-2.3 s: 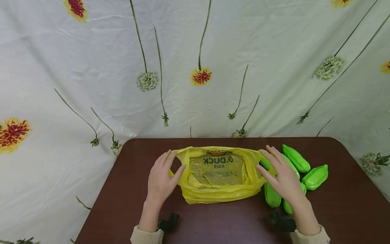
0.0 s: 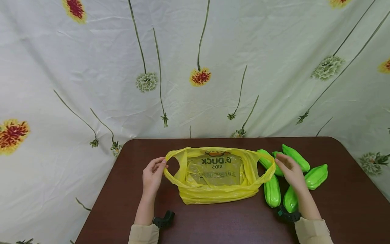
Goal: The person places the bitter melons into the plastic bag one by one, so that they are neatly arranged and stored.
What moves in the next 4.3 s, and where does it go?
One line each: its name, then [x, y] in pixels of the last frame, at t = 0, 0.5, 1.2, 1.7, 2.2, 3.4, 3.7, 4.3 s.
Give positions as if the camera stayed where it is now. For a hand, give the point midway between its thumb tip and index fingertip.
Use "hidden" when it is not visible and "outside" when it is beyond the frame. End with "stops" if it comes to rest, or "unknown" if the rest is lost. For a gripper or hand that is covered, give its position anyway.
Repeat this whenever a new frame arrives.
green bitter melon: [269, 163] [269, 163] [269, 162] [269, 161] [271, 159] [275, 147] [271, 146] [248, 147]
right hand: [269, 156] [269, 156] [267, 160] [267, 160] [270, 158] [274, 148] [270, 148] [248, 150]

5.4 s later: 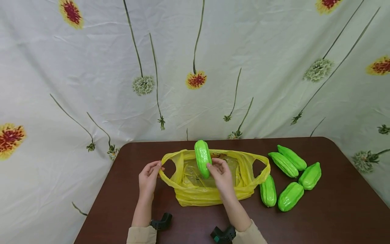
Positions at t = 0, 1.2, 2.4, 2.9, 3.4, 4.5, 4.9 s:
green bitter melon: [204, 159] [195, 171] [189, 174] stops
right hand: [202, 161] [192, 171] [190, 174] [197, 167] [208, 158] [250, 148] [265, 149]

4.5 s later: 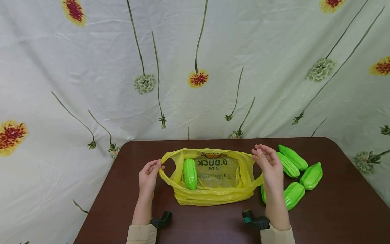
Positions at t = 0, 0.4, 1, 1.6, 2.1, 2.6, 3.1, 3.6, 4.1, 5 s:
green bitter melon: [264, 192] [264, 192] [264, 192] [264, 192] [264, 192] [264, 192] [269, 190] [271, 189] [278, 183] [277, 178]
right hand: [251, 148] [267, 149] [272, 155] [266, 159] [264, 165] [263, 168] [262, 169] [264, 169] [272, 165] [273, 156]

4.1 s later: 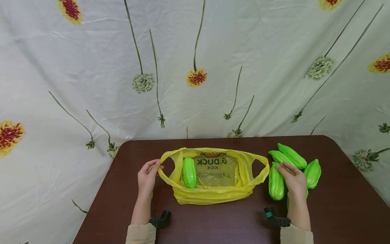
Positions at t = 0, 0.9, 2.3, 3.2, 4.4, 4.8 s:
green bitter melon: [277, 182] [276, 176] [224, 167] [209, 170] [203, 172] [206, 172]
right hand: [272, 163] [272, 155] [221, 148] [204, 152] [198, 157] [203, 156]

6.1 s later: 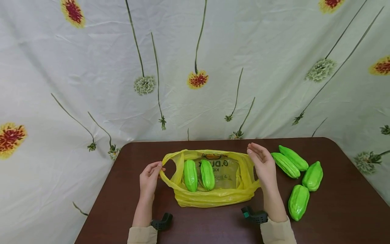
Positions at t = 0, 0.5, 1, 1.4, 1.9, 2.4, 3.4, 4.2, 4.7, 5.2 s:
green bitter melon: [313, 176] [313, 176] [313, 176] [313, 176] [313, 176] [313, 176] [313, 175] [313, 168] [303, 158] [287, 153]
right hand: [242, 147] [260, 144] [276, 144] [287, 146] [306, 154] [314, 161] [313, 168] [313, 162] [301, 152] [285, 148]

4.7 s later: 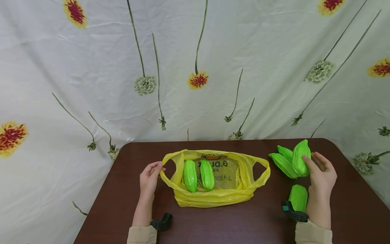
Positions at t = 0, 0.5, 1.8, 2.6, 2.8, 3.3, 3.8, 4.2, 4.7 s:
green bitter melon: [302, 158] [286, 153] [227, 161] [219, 169] [216, 171] [215, 172] [215, 173] stops
right hand: [300, 153] [285, 148] [223, 155] [214, 162] [212, 164] [211, 165] [210, 167] [208, 168] [206, 168]

